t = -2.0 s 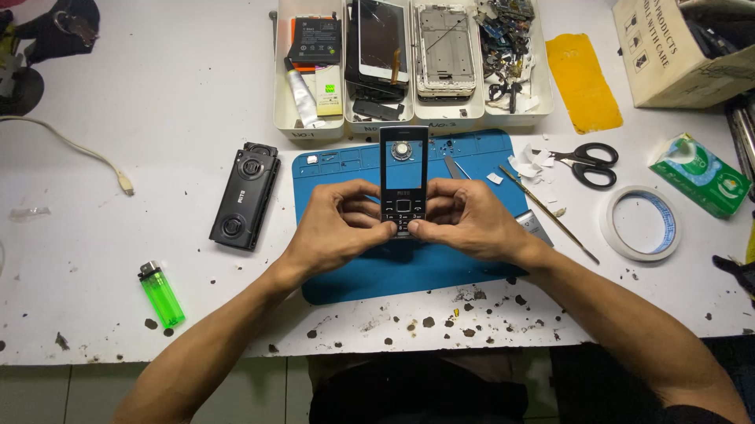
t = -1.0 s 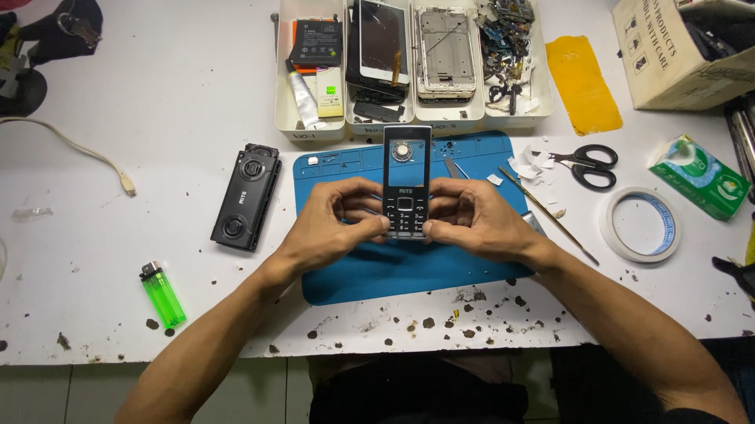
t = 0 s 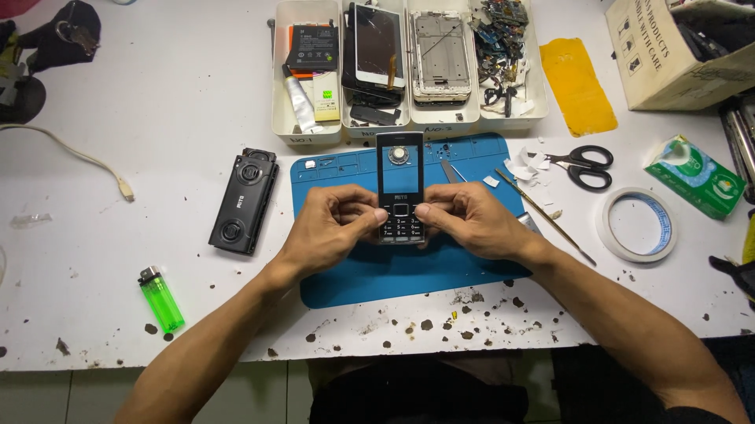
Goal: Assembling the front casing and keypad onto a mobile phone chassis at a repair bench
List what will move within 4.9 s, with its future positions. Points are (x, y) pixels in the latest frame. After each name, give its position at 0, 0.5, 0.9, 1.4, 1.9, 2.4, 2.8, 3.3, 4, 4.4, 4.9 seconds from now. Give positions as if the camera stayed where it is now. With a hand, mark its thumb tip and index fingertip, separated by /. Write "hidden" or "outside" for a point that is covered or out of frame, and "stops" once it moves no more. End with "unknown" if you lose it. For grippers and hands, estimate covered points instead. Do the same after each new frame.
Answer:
black phone front casing with keypad: (401, 188) (399, 192) (393, 192) (384, 189) (386, 216) (383, 231) stops
left hand: (382, 213)/(385, 209) (377, 193)/(392, 206) (380, 197)/(391, 206) (385, 212)/(367, 191) (371, 236)/(371, 191) (370, 257)/(361, 211) (369, 260)/(359, 215) (390, 264)/(394, 221) (395, 250)/(404, 227) (396, 252)/(396, 225) (397, 253)/(395, 225)
right hand: (420, 210)/(409, 221) (417, 207)/(406, 222) (412, 207)/(393, 218) (407, 244)/(411, 181) (423, 240)/(409, 193) (420, 250)/(411, 196) (417, 259)/(410, 193) (421, 261)/(415, 206) (416, 250)/(415, 239) (416, 247)/(412, 223) (414, 250)/(413, 251)

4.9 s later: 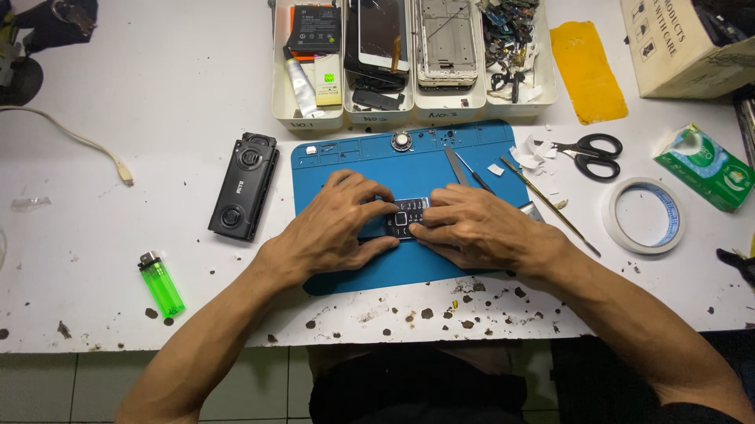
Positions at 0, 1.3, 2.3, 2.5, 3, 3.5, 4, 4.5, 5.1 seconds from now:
small black keypad key strip: hidden (339, 195) (338, 196) (337, 196) (365, 202) (400, 209) (408, 219) (412, 226) (428, 223)
left hand: (397, 240)/(396, 212) (326, 203)/(337, 192) (332, 202)/(339, 191) (332, 203)/(337, 190) (336, 201)/(333, 200) (386, 212)/(405, 188) (400, 216)/(406, 166) (407, 224)/(412, 169) (403, 242)/(409, 221)
right hand: (415, 237)/(414, 238) (442, 240)/(417, 169) (435, 243)/(412, 174) (433, 245)/(411, 173) (427, 240)/(412, 170) (415, 212)/(398, 204) (418, 224)/(405, 213) (417, 236)/(407, 228) (432, 222)/(429, 216)

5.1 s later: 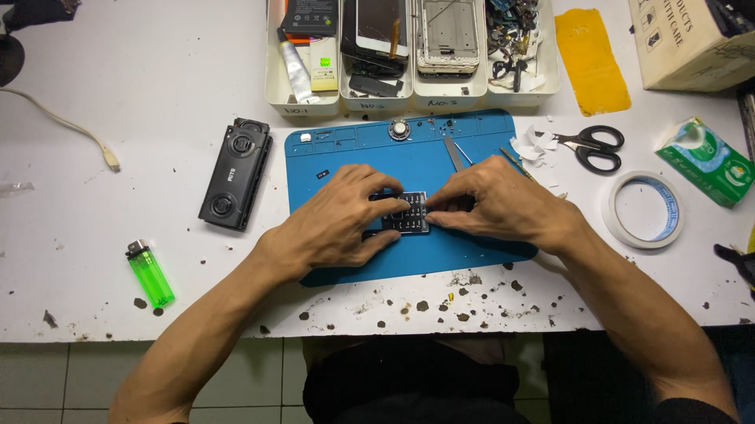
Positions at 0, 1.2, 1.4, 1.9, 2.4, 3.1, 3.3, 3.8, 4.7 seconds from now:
right hand: (429, 213)/(425, 207) (430, 212)/(427, 206) (428, 213)/(423, 209) (430, 212)/(425, 207) (428, 211)/(423, 209) (440, 209)/(428, 203) (434, 226)/(427, 215) (425, 240)/(424, 216) (423, 228)/(420, 211)

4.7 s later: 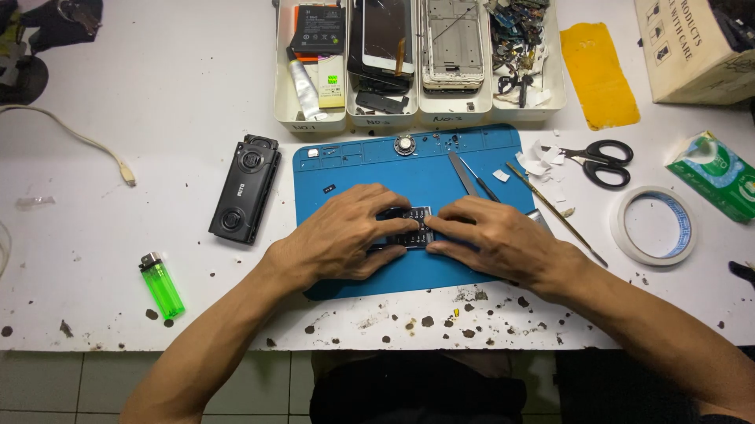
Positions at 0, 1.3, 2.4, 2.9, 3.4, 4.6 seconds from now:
black phone front casing with keypad: (387, 228) (406, 143) (413, 168) (415, 163) (423, 173) (423, 169)
left hand: (405, 246)/(415, 231) (394, 182)/(400, 132) (392, 188)/(409, 153) (395, 185)/(409, 147) (399, 189)/(416, 150) (407, 211)/(415, 152)
right hand: (429, 243)/(425, 226) (430, 205)/(421, 175) (426, 232)/(411, 192) (425, 223)/(417, 189) (421, 230)/(420, 186) (423, 224)/(419, 188)

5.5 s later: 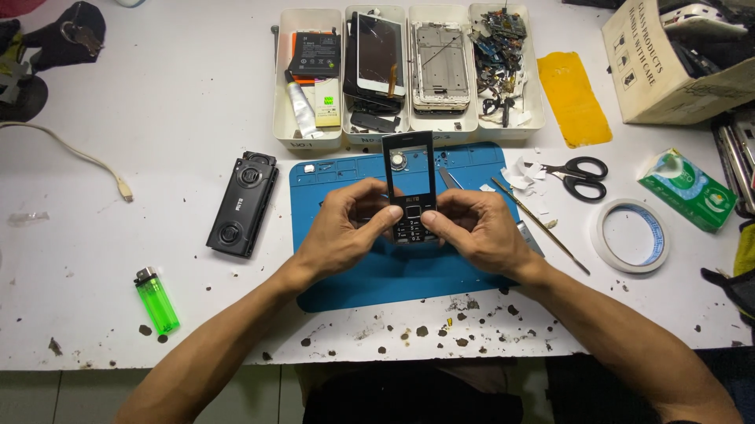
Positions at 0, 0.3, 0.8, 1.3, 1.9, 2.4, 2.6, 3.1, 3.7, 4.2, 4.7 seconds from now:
black phone front casing with keypad: (410, 188) (416, 206) (414, 192) (413, 191) (413, 182) (419, 183) (422, 187) (414, 178) (413, 178) (413, 181) (417, 175)
left hand: (397, 210)/(406, 195) (399, 223)/(407, 216) (396, 198)/(409, 194) (395, 199)/(404, 190) (393, 206)/(402, 184) (403, 224)/(407, 183) (406, 224)/(410, 185) (397, 218)/(401, 177) (401, 230)/(400, 176) (402, 229)/(401, 173) (397, 224)/(400, 169)
right hand: (427, 217)/(425, 220) (424, 225)/(427, 233) (429, 203)/(413, 218) (429, 210)/(421, 216) (435, 204)/(422, 196) (416, 238)/(413, 194) (414, 239)/(410, 193) (422, 235)/(413, 199) (418, 232)/(413, 203) (413, 231)/(410, 195) (415, 227)/(411, 195)

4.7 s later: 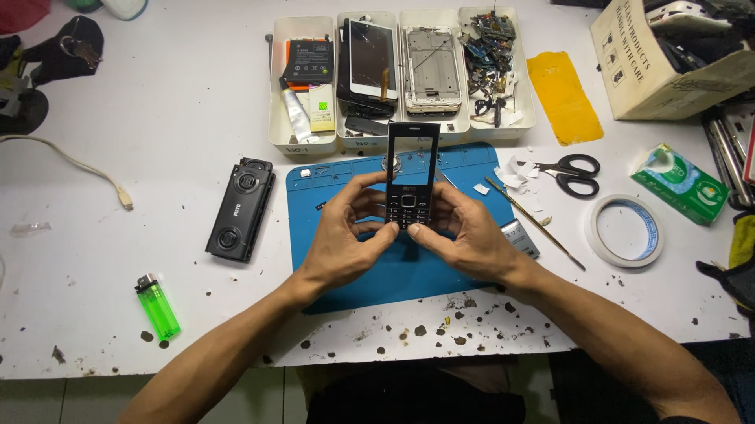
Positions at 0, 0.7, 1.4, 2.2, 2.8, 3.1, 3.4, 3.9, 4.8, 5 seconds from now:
left hand: (392, 227)/(393, 172) (390, 216)/(394, 183) (389, 216)/(395, 193) (392, 217)/(397, 191) (395, 221)/(396, 198) (397, 225)/(401, 199) stops
right hand: (410, 229)/(405, 198) (420, 222)/(410, 213) (417, 216)/(405, 217) (417, 219)/(406, 212) (412, 235)/(406, 211) (408, 239)/(403, 216) (410, 239)/(403, 216) (417, 235)/(401, 208) stops

